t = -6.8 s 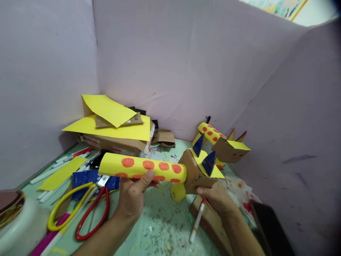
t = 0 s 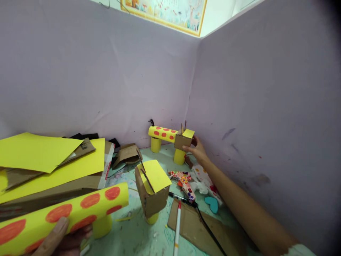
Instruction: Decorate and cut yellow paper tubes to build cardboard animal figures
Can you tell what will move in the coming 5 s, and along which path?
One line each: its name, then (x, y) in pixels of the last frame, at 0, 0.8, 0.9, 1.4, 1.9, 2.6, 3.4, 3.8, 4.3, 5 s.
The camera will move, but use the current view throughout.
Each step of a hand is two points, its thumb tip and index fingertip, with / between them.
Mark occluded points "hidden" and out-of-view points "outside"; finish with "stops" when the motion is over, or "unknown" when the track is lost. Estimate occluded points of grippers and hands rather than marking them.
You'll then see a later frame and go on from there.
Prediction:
long yellow paper tube with red spots: hidden (35, 234) (35, 239) (58, 228) (75, 224) (80, 222) (82, 224) (81, 224) outside (106, 202)
cardboard animal head with blue ears and yellow neck: (152, 188) (152, 188) (152, 188) (153, 192) (154, 191) (153, 191) (153, 193) (152, 193) (138, 212) (139, 249)
right hand: (182, 146)/(190, 135) (187, 209)/(193, 168) (171, 223)/(173, 168) (158, 216)/(153, 170) (152, 210)/(152, 203) (152, 207)/(150, 190) (152, 208)/(150, 192) (151, 210)/(149, 190) (143, 226)/(135, 196) outside

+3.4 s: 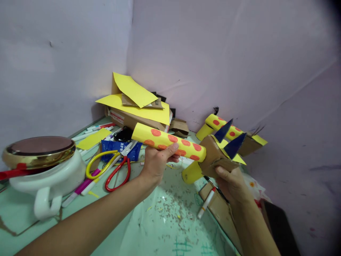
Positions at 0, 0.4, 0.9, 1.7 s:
long yellow paper tube with red spots: (168, 142) (168, 142) (166, 112) (187, 140)
cardboard animal head with blue ears and yellow neck: (217, 158) (218, 158) (208, 160) (190, 183)
left hand: (179, 143)/(176, 146) (179, 143)/(176, 147) (193, 131)/(184, 131) (197, 156)/(184, 148)
right hand: (215, 166)/(211, 157) (216, 167)/(211, 155) (213, 169)/(203, 150) (195, 193)/(189, 194)

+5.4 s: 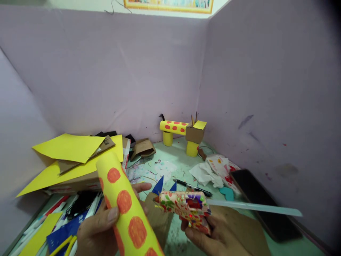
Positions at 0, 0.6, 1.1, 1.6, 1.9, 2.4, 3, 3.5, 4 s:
long yellow paper tube with red spots: (128, 212) hidden hidden (127, 211) (130, 220) (107, 250) stops
floral patterned hot glue gun: (186, 206) (199, 178) (194, 187) (194, 183) (194, 183) (189, 196) (177, 213) (176, 215) (186, 201)
right hand: (185, 228)/(184, 228) (201, 199)/(197, 202) (199, 213)/(195, 224) (197, 204)/(195, 219) (197, 204)/(195, 219) (197, 219)/(195, 240) (188, 245)/(173, 236) (187, 247)/(172, 238) (199, 220)/(186, 217)

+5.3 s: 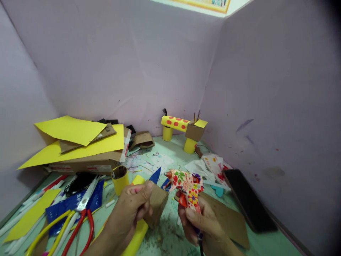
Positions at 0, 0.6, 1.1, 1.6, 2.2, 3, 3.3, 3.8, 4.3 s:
floral patterned hot glue gun: (187, 184) (185, 197) (195, 191) (186, 198) (186, 202) (217, 182) (189, 186) (184, 196) (186, 194)
left hand: (156, 185)/(145, 210) (160, 202)/(160, 196) (157, 206)/(157, 207) (158, 199)/(157, 208) (160, 196)/(159, 210) (138, 186)/(137, 193) (155, 183)/(144, 206) (163, 191)/(158, 208) (166, 193)/(163, 202)
right hand: (187, 209)/(180, 210) (180, 221)/(181, 225) (189, 221)/(181, 207) (182, 226)/(179, 221) (179, 226)/(180, 231) (205, 209)/(194, 216) (190, 213)/(178, 201) (182, 223)/(178, 217) (186, 225)/(175, 220)

